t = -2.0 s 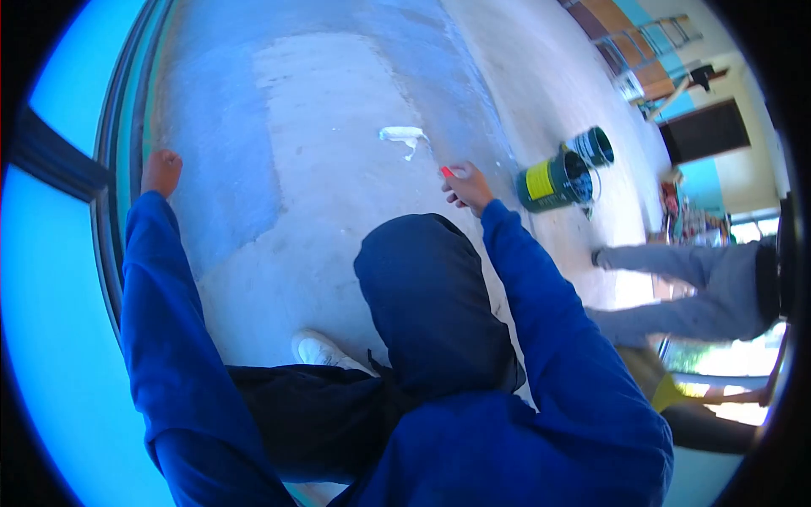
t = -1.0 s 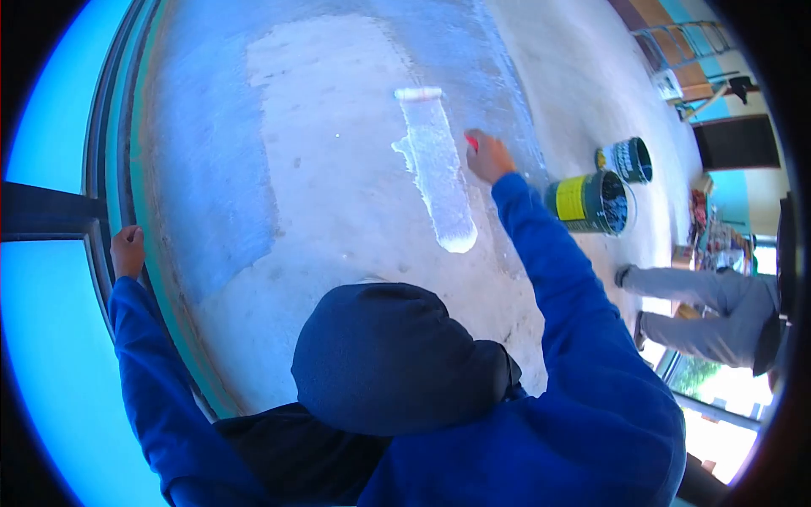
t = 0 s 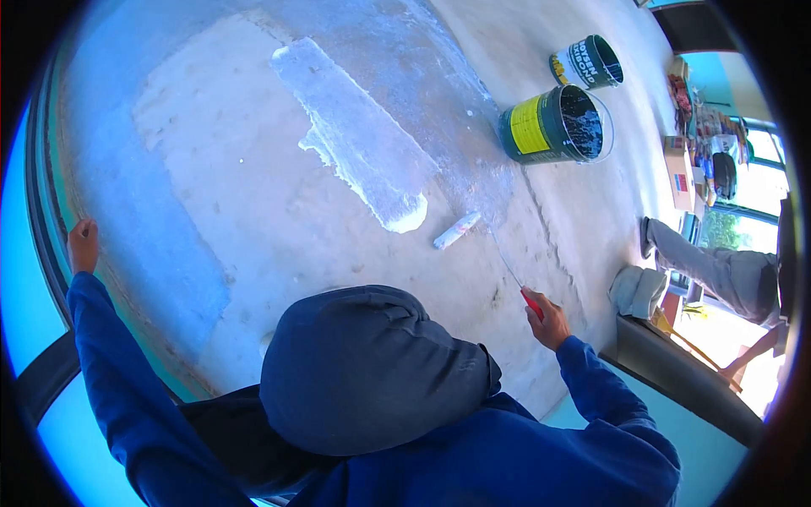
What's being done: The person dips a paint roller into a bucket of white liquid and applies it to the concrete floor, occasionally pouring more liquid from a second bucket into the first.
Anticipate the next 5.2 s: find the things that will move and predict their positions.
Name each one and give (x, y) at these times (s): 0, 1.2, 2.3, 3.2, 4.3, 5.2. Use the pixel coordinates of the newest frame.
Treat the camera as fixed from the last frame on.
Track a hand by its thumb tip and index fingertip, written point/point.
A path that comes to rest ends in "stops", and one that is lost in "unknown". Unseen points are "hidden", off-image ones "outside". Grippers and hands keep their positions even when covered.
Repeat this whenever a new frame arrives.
small paint roller with red handle: (495, 247) (414, 176) (298, 56) (367, 94) (253, 58) (342, 162)
left hand: (89, 218)/(86, 215) (86, 259)/(88, 258) (85, 254)/(84, 256) (81, 236)/(80, 239) (82, 255)/(81, 256) (82, 230)/(81, 230)
right hand: (530, 307)/(527, 288) (452, 232)/(446, 210) (341, 87)/(336, 74) (423, 126)/(413, 108) (291, 84)/(285, 70) (401, 221)/(386, 194)

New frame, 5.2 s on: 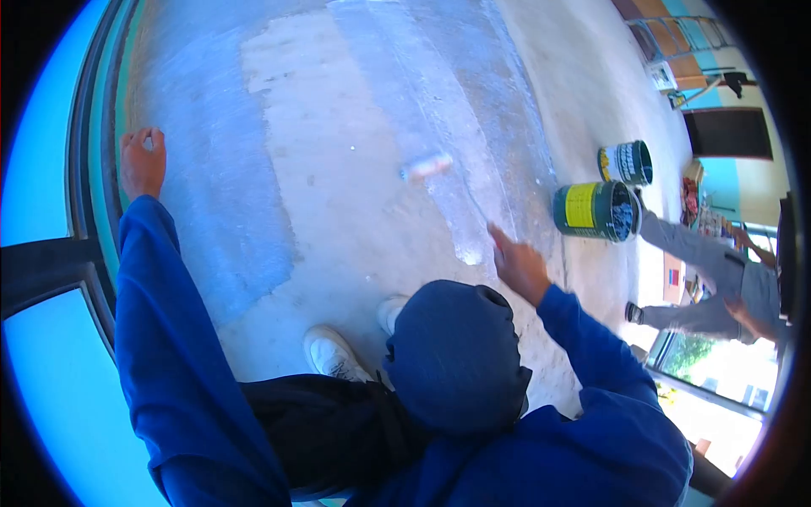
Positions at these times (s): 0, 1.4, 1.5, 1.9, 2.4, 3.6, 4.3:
small paint roller with red handle: (464, 188) (361, 1) outside (364, 42) (466, 256) (620, 212) (634, 244)
left hand: (154, 129)/(148, 129) (143, 158)/(140, 160) (150, 149)/(146, 151) (170, 122)/(165, 126) (166, 122)/(165, 121) (140, 123)/(134, 127) (136, 122)/(129, 123)
right hand: (499, 251)/(492, 227) (383, 32)/(375, 21) (361, 18)/(355, 8) (393, 82)/(383, 66) (503, 329)/(499, 302) (622, 232)/(625, 234) (644, 252)/(644, 256)

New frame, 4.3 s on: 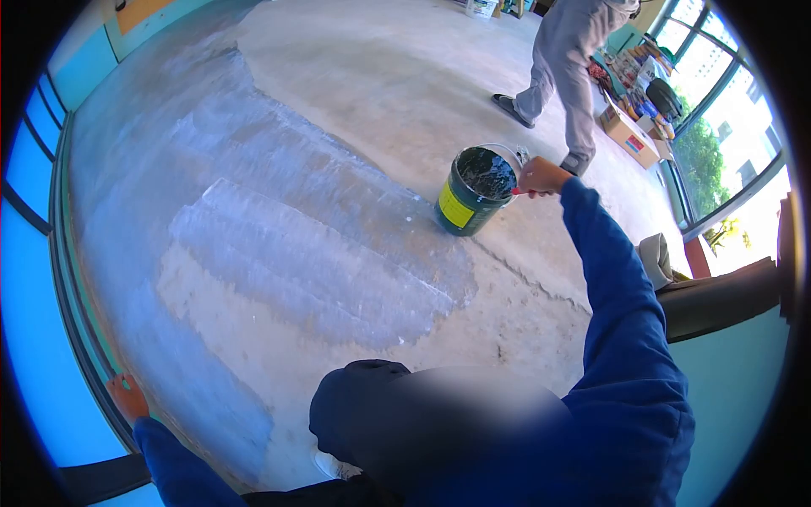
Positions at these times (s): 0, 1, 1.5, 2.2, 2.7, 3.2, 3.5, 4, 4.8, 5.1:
small paint roller with red handle: (507, 193) (294, 343) (224, 325) (369, 275) (530, 296) (531, 293) (528, 294) (452, 307) (328, 462) (321, 465)
large dark green bucket with yellow label: (475, 190) (475, 190) (475, 190) (475, 190) (475, 190) (483, 205) (486, 196) (350, 298) (311, 472) (306, 483)
left hand: (123, 374)/(121, 376) (115, 392)/(112, 391) (121, 384)/(117, 383) (193, 275)/(191, 281) (462, 196)/(447, 207) (480, 197)/(464, 203) (484, 190)/(464, 188) (334, 298)/(298, 305) (297, 483)/(289, 487) (290, 492)/(283, 495)
right hand: (523, 188)/(527, 191) (353, 342)/(333, 332) (258, 330)/(248, 322) (430, 318)/(433, 297) (566, 334)/(565, 326) (570, 324)/(565, 318) (569, 322)/(562, 316) (514, 309)/(505, 298) (346, 442)/(337, 442) (336, 444)/(325, 444)

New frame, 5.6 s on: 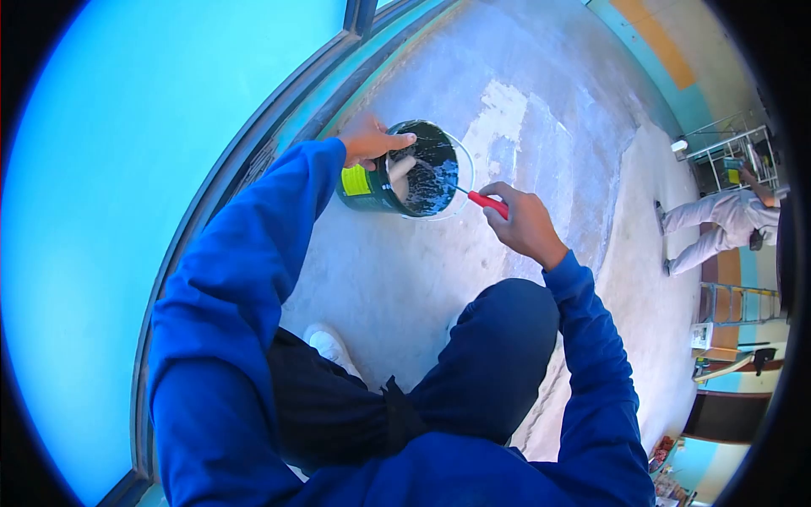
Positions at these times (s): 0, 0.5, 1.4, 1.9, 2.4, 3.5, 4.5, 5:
small paint roller with red handle: (450, 185) (501, 159) (503, 151) (490, 146) (487, 154) (503, 133) (530, 158) (538, 218)
large dark green bucket with yellow label: (403, 170) (369, 141) (356, 156) stops
left hand: (415, 141)/(390, 148) (362, 102)/(346, 120) (334, 144)/(324, 165) (346, 147)/(313, 165) (326, 122)/(292, 115) (287, 149)/(265, 142) (291, 151)/(264, 137) (297, 151)/(270, 138)
right hand: (491, 210)/(487, 194) (545, 224)/(546, 207) (488, 184)/(496, 170) (479, 176)/(485, 164) (472, 186)/(478, 174) (507, 168)/(507, 153) (535, 190)/(534, 175) (539, 267)/(539, 247)

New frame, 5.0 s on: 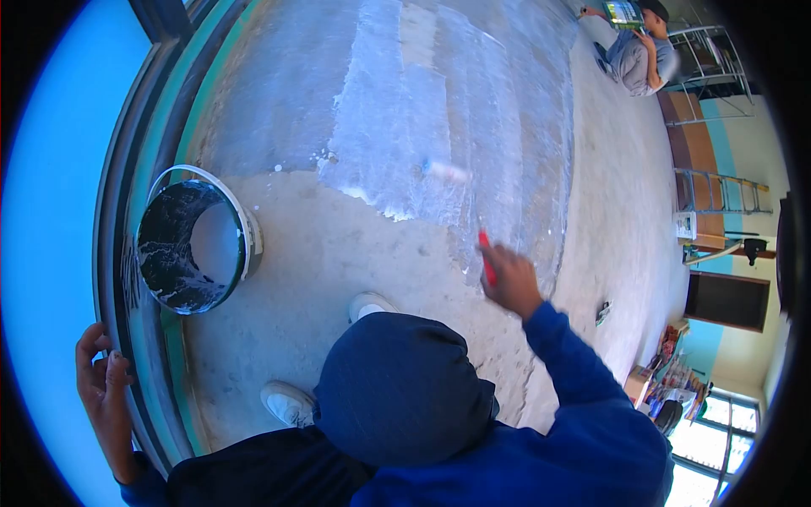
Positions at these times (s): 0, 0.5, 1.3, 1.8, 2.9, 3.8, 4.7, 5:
small paint roller with red handle: (474, 203) (469, 208) (443, 203) (372, 194) (373, 99) outside (446, 102) (420, 20)
left hand: (116, 351)/(96, 324) (108, 351)/(89, 319) (109, 371)/(89, 336) (110, 385)/(88, 347) (101, 396)/(78, 362) (84, 347)/(77, 337) (84, 274)/(70, 258) (76, 299)/(63, 291)
right hand: (487, 273)/(482, 249) (485, 278)/(478, 255) (450, 271)/(437, 251) (378, 263)/(363, 250) (361, 135)/(364, 113) (372, 6)/outside (461, 155)/(454, 135) (424, 45)/(419, 33)

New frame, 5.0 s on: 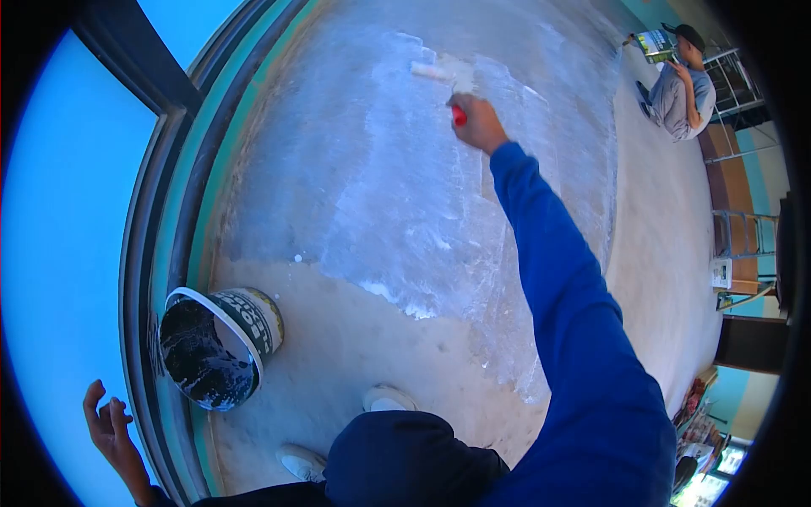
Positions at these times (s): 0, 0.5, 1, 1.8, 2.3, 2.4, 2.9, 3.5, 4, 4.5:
small paint roller with red handle: (451, 89) (443, 55) (492, 228) (474, 58) (504, 194) (509, 239) (509, 120) (504, 92) (515, 293) (516, 287)
right hand: (456, 121)/(450, 105) (446, 79)/(442, 67) (506, 295)/(500, 277) (475, 78)/(474, 66) (523, 252)/(517, 232) (526, 308)/(518, 288) (520, 147)/(512, 135) (512, 116)/(508, 107) (519, 371)/(516, 361) (523, 364)/(518, 347)

